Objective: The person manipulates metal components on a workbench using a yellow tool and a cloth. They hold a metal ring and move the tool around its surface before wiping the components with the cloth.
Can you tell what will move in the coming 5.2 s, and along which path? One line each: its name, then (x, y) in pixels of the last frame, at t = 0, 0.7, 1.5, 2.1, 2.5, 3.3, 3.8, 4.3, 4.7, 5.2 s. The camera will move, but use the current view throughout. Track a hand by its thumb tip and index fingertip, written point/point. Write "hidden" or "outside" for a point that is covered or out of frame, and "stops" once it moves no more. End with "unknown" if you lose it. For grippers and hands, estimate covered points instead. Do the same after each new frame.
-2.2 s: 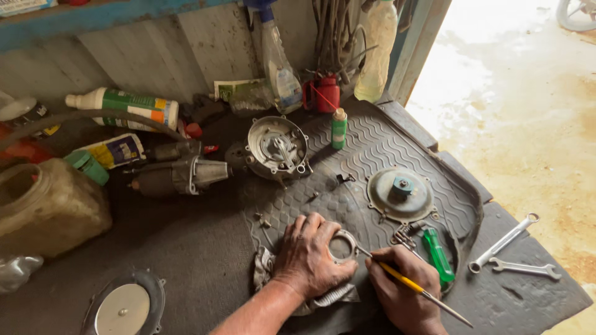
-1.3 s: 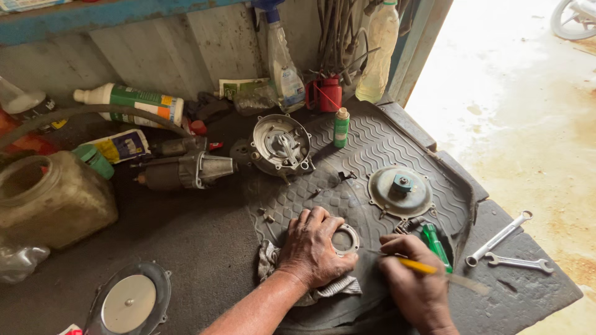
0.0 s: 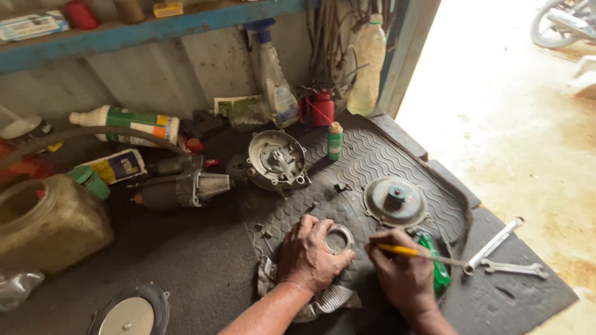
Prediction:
yellow-handled screwdriver tool: (410, 252) (390, 269) (391, 269) (387, 256) (393, 263) (387, 269) (383, 268) (380, 262) (375, 266) (391, 261)
left hand: (351, 254)/(331, 226) (349, 250)/(332, 223) (345, 249)/(329, 220) (341, 248)/(329, 218) (339, 252)/(330, 218) (342, 246)/(332, 224) (344, 246)/(333, 222) (340, 245)/(332, 215) (336, 248)/(330, 213) (340, 246)/(319, 207)
right hand: (369, 248)/(373, 243) (361, 252)/(361, 246) (357, 243)/(357, 239) (355, 238)/(356, 235) (361, 245)/(361, 240) (355, 245)/(354, 240) (357, 248)/(356, 243) (356, 249)/(356, 244) (351, 244)/(351, 239) (357, 242)/(362, 235)

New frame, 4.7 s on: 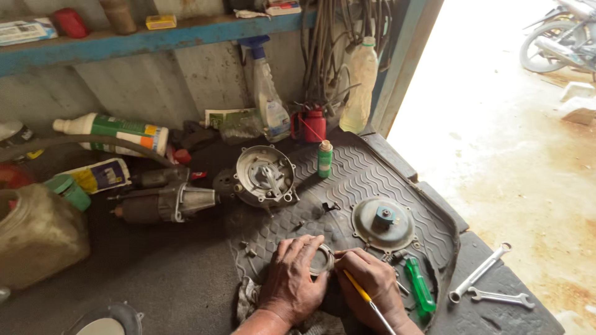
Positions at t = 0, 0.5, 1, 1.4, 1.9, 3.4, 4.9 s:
yellow-handled screwdriver tool: (363, 294) (379, 289) (378, 286) (371, 291) (375, 289) (369, 279) (368, 282)
left hand: (324, 273)/(318, 236) (328, 270)/(308, 228) (328, 269)/(307, 229) (325, 265)/(308, 230) (326, 270)/(310, 231) (323, 271)/(305, 227) (320, 265)/(300, 216)
right hand: (339, 269)/(339, 264) (345, 267)/(351, 260) (342, 267)/(346, 263) (337, 265)/(342, 260) (340, 265)/(344, 259) (334, 261)/(339, 257) (334, 259)/(337, 251)

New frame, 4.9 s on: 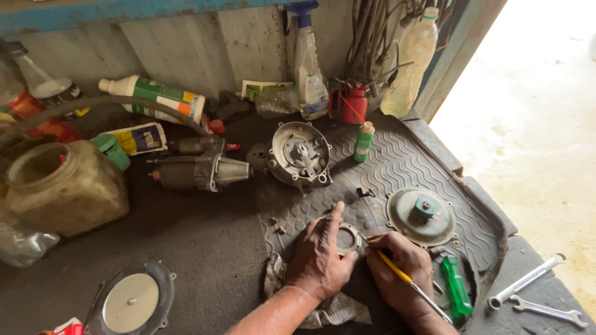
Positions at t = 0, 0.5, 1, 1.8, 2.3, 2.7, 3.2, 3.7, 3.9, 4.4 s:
yellow-handled screwdriver tool: (403, 275) (396, 271) (394, 265) (395, 268) (406, 279) (414, 299) (427, 295) (413, 291) (410, 291) (405, 281)
small metal ring: (346, 238) (345, 239) (343, 238) (345, 239) (346, 238) (347, 243) (348, 251) (350, 245) (347, 242) (345, 241)
left hand: (353, 252)/(337, 200) (351, 247)/(340, 198) (350, 247)/(338, 201) (352, 250)/(338, 202) (351, 252)/(337, 201) (349, 258)/(346, 204) (362, 267)/(339, 209) (357, 261)/(346, 214) (355, 258)/(343, 203) (353, 256)/(339, 198)
right hand: (368, 248)/(372, 240) (365, 248)/(369, 242) (363, 247)/(368, 241) (365, 250)/(370, 244) (367, 249)/(375, 247) (375, 269)/(380, 267) (386, 264)/(390, 262) (379, 259)/(382, 255) (375, 258)/(379, 254) (371, 257)/(376, 251)

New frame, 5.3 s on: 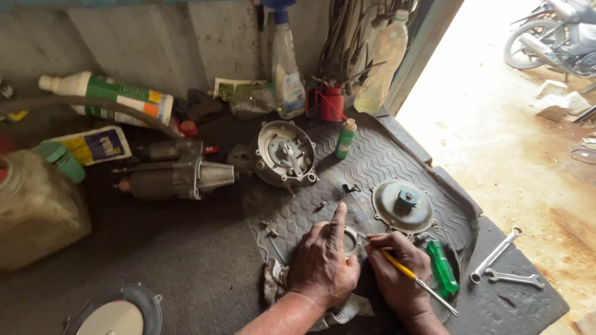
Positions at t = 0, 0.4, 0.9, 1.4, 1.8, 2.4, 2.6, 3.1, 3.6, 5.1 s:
yellow-handled screwdriver tool: (408, 273) (404, 275) (407, 271) (396, 264) (394, 271) (407, 274) (404, 275) (399, 280) (391, 271) (388, 269)
right hand: (370, 245)/(373, 241) (368, 249)/(370, 243) (368, 245)/(370, 241) (362, 244)/(365, 239) (363, 245)/(367, 238) (368, 247)/(372, 242) (367, 249)/(370, 246) (363, 251)/(367, 245) (362, 254)/(364, 247) (352, 238)/(356, 232)

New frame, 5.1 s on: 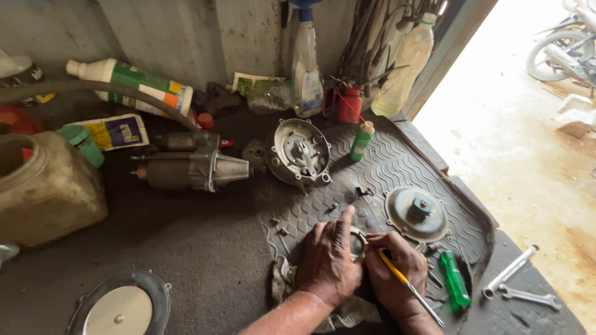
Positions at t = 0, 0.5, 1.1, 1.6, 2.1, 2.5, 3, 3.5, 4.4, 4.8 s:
yellow-handled screwdriver tool: (400, 277) (399, 272) (413, 287) (412, 277) (426, 283) (423, 278) (426, 281) (431, 276) (418, 274) (424, 279)
left hand: (350, 258)/(345, 207) (349, 253)/(349, 203) (361, 258)/(350, 202) (357, 259)/(354, 207) (364, 258)/(351, 203) (367, 257)/(352, 201) (362, 258)/(353, 205) (369, 260)/(349, 201) (361, 251)/(350, 197) (359, 259)/(348, 200)
right hand: (366, 243)/(370, 237) (369, 243)/(372, 239) (380, 256)/(384, 253) (377, 250)/(381, 243) (384, 250)/(387, 247) (382, 252)/(386, 250) (378, 246)/(383, 244) (384, 245)/(387, 241) (378, 247)/(382, 241) (375, 244)/(379, 241)

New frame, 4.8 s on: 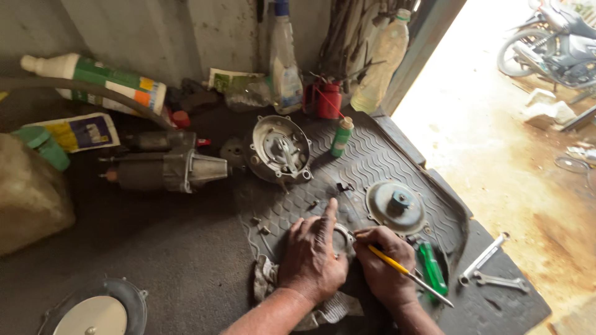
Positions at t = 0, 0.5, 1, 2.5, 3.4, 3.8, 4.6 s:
yellow-handled screwdriver tool: (400, 269) (392, 265) (410, 275) (399, 292) (393, 271) (391, 261) (417, 275)
left hand: (338, 253)/(326, 195) (338, 250)/(329, 193) (333, 251)/(326, 194) (341, 249)/(326, 197) (339, 250)/(326, 196) (335, 254)/(328, 197) (350, 252)/(324, 195)
right hand: (353, 237)/(357, 234) (354, 238)/(357, 232) (361, 252)/(365, 250) (358, 254)/(362, 251) (355, 240)/(358, 236) (353, 239)/(355, 233) (362, 254)/(367, 253)

